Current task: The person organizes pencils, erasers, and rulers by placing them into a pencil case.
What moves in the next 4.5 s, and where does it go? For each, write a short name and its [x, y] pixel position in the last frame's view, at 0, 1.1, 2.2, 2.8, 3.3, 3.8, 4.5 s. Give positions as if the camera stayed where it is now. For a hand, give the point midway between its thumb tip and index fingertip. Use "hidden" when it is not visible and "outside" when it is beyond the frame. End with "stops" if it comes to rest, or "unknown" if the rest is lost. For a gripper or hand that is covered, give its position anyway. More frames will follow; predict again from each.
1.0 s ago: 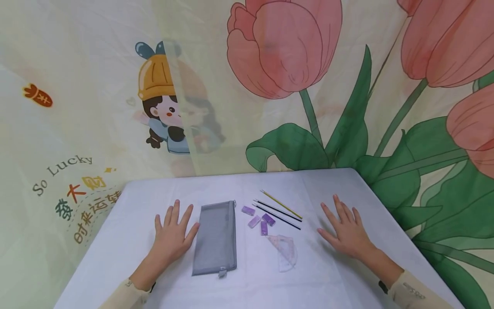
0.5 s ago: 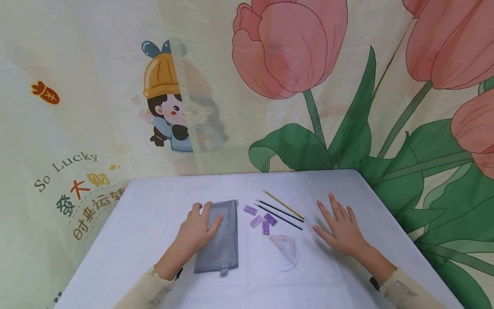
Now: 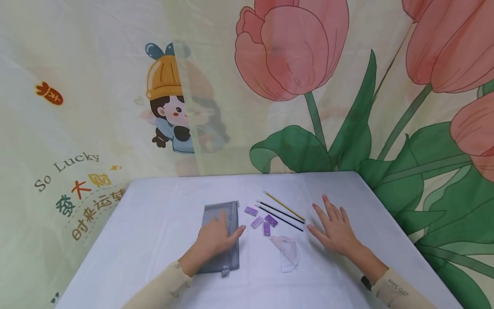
yellow pencil: [285, 206] [285, 206] [285, 206] [283, 205] [284, 193] [283, 185] [265, 195]
left hand: [232, 225] [227, 227] [226, 217] stops
right hand: [311, 218] [304, 207] [297, 219] [299, 222] [295, 210] [288, 203] [271, 216]

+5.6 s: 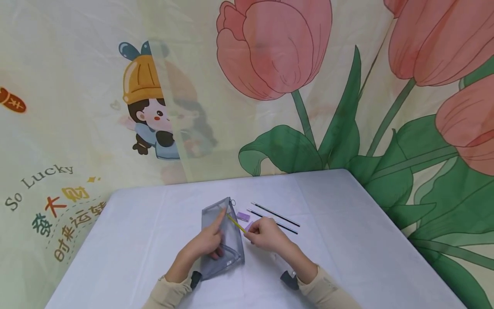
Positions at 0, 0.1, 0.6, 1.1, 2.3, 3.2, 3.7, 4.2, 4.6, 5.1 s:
yellow pencil: [238, 225] [236, 224] [232, 230] [229, 234] hidden hidden hidden hidden hidden hidden
right hand: [244, 239] [242, 238] [238, 245] [233, 250] [229, 236] [263, 204] [277, 201] [289, 197] [290, 206] [290, 218]

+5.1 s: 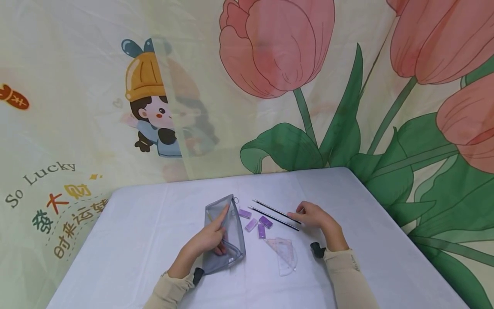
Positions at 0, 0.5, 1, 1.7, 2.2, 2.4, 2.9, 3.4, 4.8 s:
black striped pencil: [277, 212] [277, 212] [275, 213] [282, 213] [278, 207] [268, 213] [248, 232] [239, 236] [226, 254]
right hand: [291, 216] [293, 221] [293, 225] [294, 226] [285, 222] [276, 229] [259, 247] [248, 249] [233, 254]

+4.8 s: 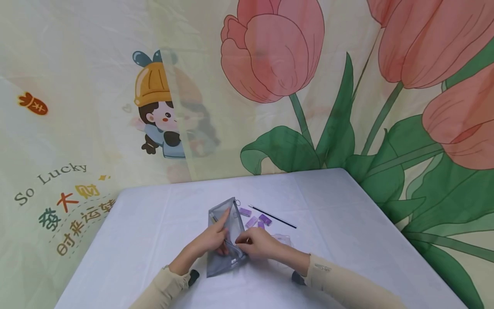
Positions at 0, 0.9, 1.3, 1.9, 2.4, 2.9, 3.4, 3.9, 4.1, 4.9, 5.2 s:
dark blue striped pencil: [273, 216] [273, 216] [273, 216] [273, 216] [273, 216] [278, 214] [279, 214] [284, 210] [286, 209] [261, 222] [254, 231]
right hand: [234, 247] [258, 223] [268, 221] [278, 221] [288, 226] [291, 228] [292, 229] [292, 229] [291, 228] [270, 245] [262, 249]

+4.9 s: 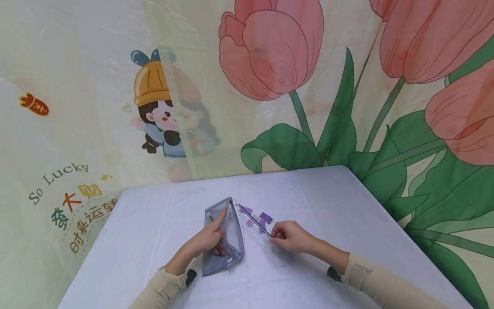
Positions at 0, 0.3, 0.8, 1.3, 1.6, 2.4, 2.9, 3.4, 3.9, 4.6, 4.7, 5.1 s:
dark blue striped pencil: [255, 221] [247, 230] [237, 225] [226, 234] [223, 237] hidden hidden hidden hidden hidden hidden hidden
dark purple eraser: [266, 218] [266, 218] [266, 218] [266, 218] [266, 218] [266, 218] [266, 218] [266, 218] [266, 216] [273, 210] stops
right hand: [270, 243] [262, 247] [247, 245] [236, 249] [234, 250] [264, 217] [270, 218] [265, 220] [265, 220] [271, 214] stops

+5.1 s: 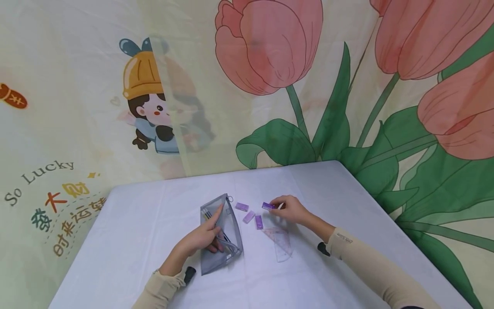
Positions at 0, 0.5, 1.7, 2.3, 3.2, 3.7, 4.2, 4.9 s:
dark purple eraser: [269, 206] [257, 211] [235, 233] [231, 236] [224, 236] stops
right hand: [267, 211] [256, 216] [236, 236] [231, 243] [230, 235] [247, 215] [260, 206] [267, 205]

